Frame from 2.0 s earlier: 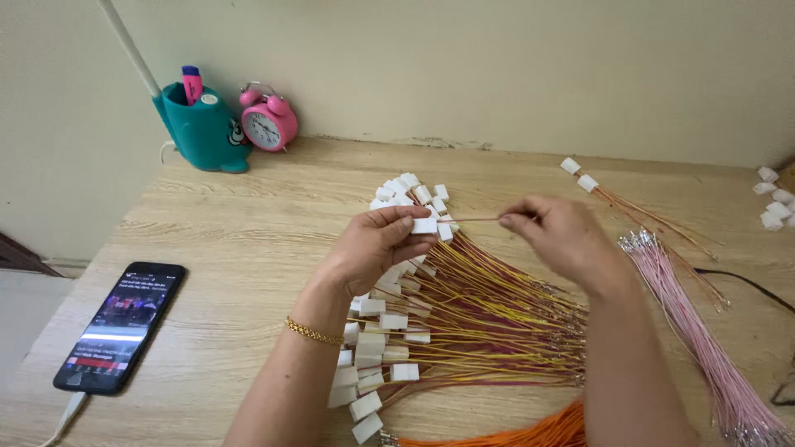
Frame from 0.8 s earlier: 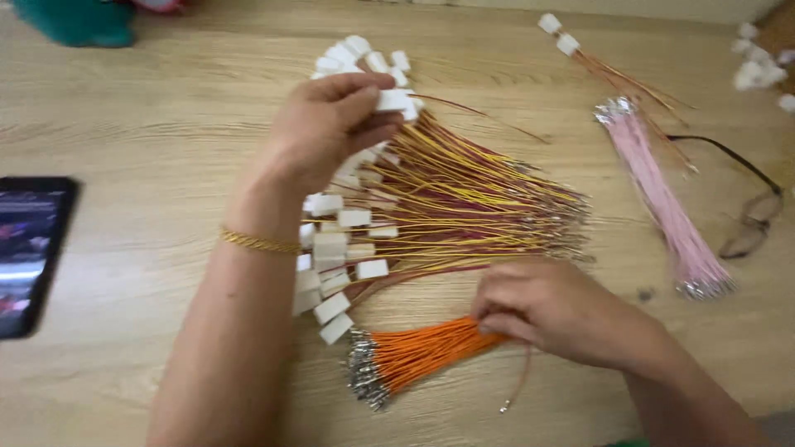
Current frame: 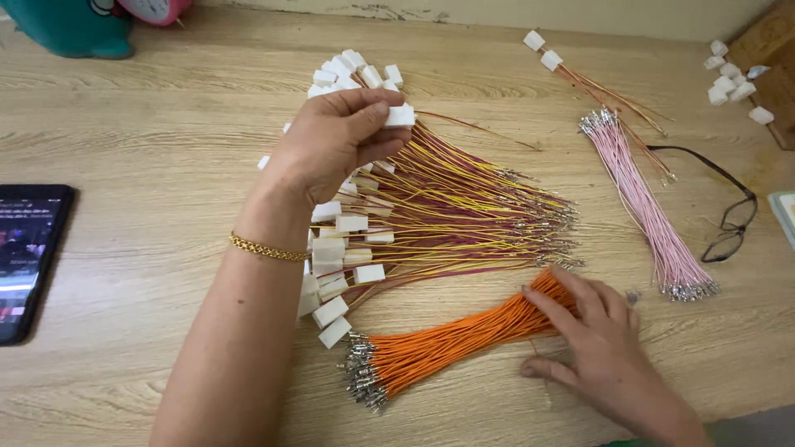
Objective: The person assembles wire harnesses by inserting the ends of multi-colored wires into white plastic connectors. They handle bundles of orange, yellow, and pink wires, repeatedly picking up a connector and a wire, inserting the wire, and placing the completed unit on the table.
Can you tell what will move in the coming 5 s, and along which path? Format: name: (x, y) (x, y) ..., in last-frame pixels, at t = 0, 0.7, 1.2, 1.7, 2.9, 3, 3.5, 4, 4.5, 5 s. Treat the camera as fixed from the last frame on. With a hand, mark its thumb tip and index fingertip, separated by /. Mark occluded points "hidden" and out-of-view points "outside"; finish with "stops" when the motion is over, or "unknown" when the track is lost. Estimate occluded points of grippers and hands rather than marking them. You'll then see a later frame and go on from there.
single orange wire: hidden hidden hidden (589, 214) (431, 114) (429, 114) (445, 101) (438, 103) (439, 107) (438, 111)
left hand: (385, 109)/(397, 104) (391, 111)/(406, 104) (383, 107)/(396, 102) (384, 115)/(402, 108) (401, 110)/(411, 107) (406, 113)/(408, 112) (393, 110)/(400, 99) (386, 112)/(399, 97) (386, 110)/(400, 96) (393, 111)/(404, 97)
right hand: (522, 369)/(528, 292) (487, 353)/(474, 314) (418, 343)/(423, 342) (597, 177)/(599, 166) (439, 97)/(433, 100) (435, 100)/(432, 100) (455, 104)/(453, 98) (444, 110)/(445, 103) (438, 109)/(441, 107) (434, 111)/(437, 114)

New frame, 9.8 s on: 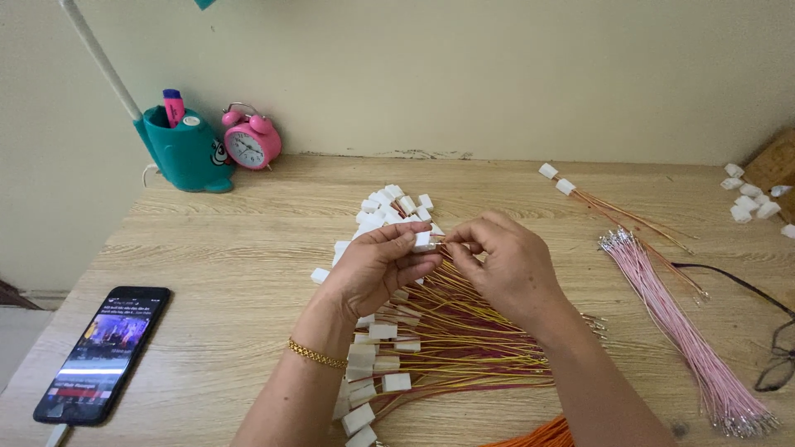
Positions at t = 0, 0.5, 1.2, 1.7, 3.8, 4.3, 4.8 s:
single orange wire: (452, 245) (454, 247) (452, 245) (454, 248) (500, 243) (505, 247) (475, 248)
left hand: (413, 234)/(428, 227) (417, 234)/(428, 227) (419, 234)/(428, 226) (421, 238)/(430, 230) (421, 235)/(431, 227) (418, 237)/(428, 229) (402, 234)/(410, 225)

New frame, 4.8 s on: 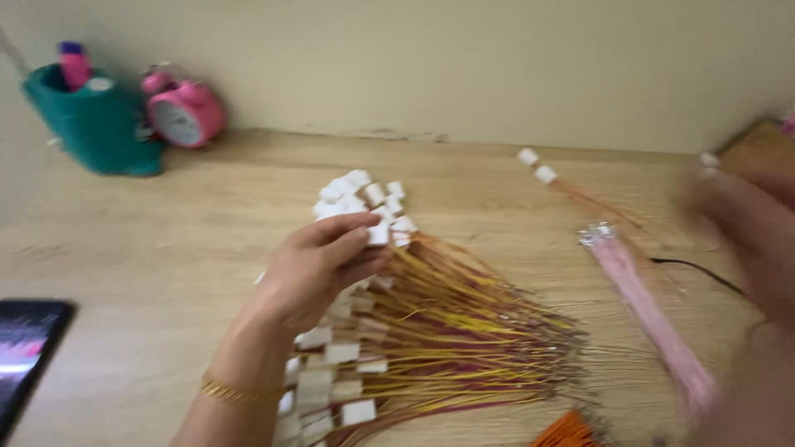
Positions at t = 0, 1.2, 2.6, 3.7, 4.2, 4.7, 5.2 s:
white connector with dark red wire: (376, 233) (387, 238) (382, 246) (373, 241) (376, 243) (376, 242) (388, 249)
single orange wire: (453, 248) (466, 255) hidden hidden (479, 244) (474, 245) (471, 249)
white connector with orange, red and pink wires: (545, 174) (408, 198) (382, 232) (373, 222) (376, 224) (374, 223) (387, 231)
left hand: (368, 232)/(378, 220) (378, 234)/(392, 221) (373, 236)/(384, 229) (366, 235)/(380, 231) (368, 238)/(368, 236) (365, 236)/(366, 227) (378, 240)/(377, 238)
right hand: (651, 154)/(645, 149) (467, 205)/(472, 213) (436, 249)/(427, 245) (476, 299)/(474, 266) (649, 290)/(650, 289) (611, 244)/(623, 251) (790, 202)/(786, 198)

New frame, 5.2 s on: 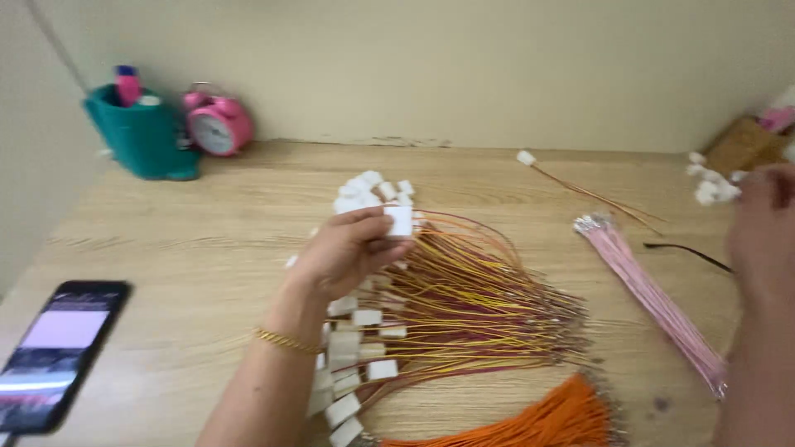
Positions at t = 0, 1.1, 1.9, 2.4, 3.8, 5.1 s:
left hand: (391, 222)/(390, 220) (388, 222)/(388, 217) (388, 218)/(391, 213) (389, 222)/(397, 215) (396, 219)/(403, 204) (398, 219)/(403, 204)
right hand: (749, 181)/(746, 178) outside (433, 235)/(429, 230) stops

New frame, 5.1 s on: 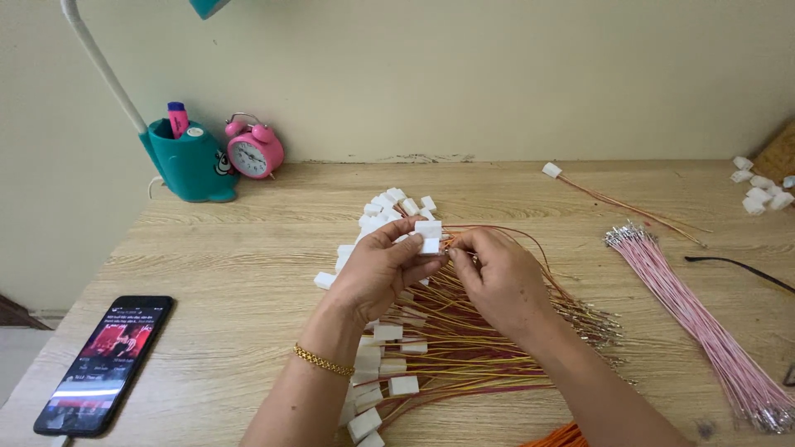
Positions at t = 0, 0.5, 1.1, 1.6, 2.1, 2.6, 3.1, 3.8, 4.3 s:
white connector with dark red wire: (429, 246) (430, 249) (427, 251) (425, 251) (427, 252) (424, 247) (425, 246) (414, 246) (412, 247)
white connector with orange, red and pink wires: (427, 230) (429, 233) (427, 234) (425, 235) (427, 234) (426, 231) (427, 230) (549, 141) hidden
single pink wire: (457, 252) (457, 254) (483, 258) (469, 257) (470, 257) (469, 254) (469, 254) hidden hidden
left hand: (421, 235)/(426, 220) (422, 239)/(425, 225) (419, 241)/(426, 231) (417, 240)/(426, 234) (417, 239)/(425, 238) (415, 234)/(426, 233) (413, 235)/(425, 231) (405, 234)/(417, 234) (403, 234)/(414, 232)
right hand: (458, 253)/(453, 251) (452, 261)/(451, 258) (486, 224)/(489, 222) (478, 250)/(477, 264) (481, 233)/(479, 258) (477, 233)/(477, 260) (477, 233)/(476, 259) (598, 149)/(590, 155) (529, 183)/(522, 176)

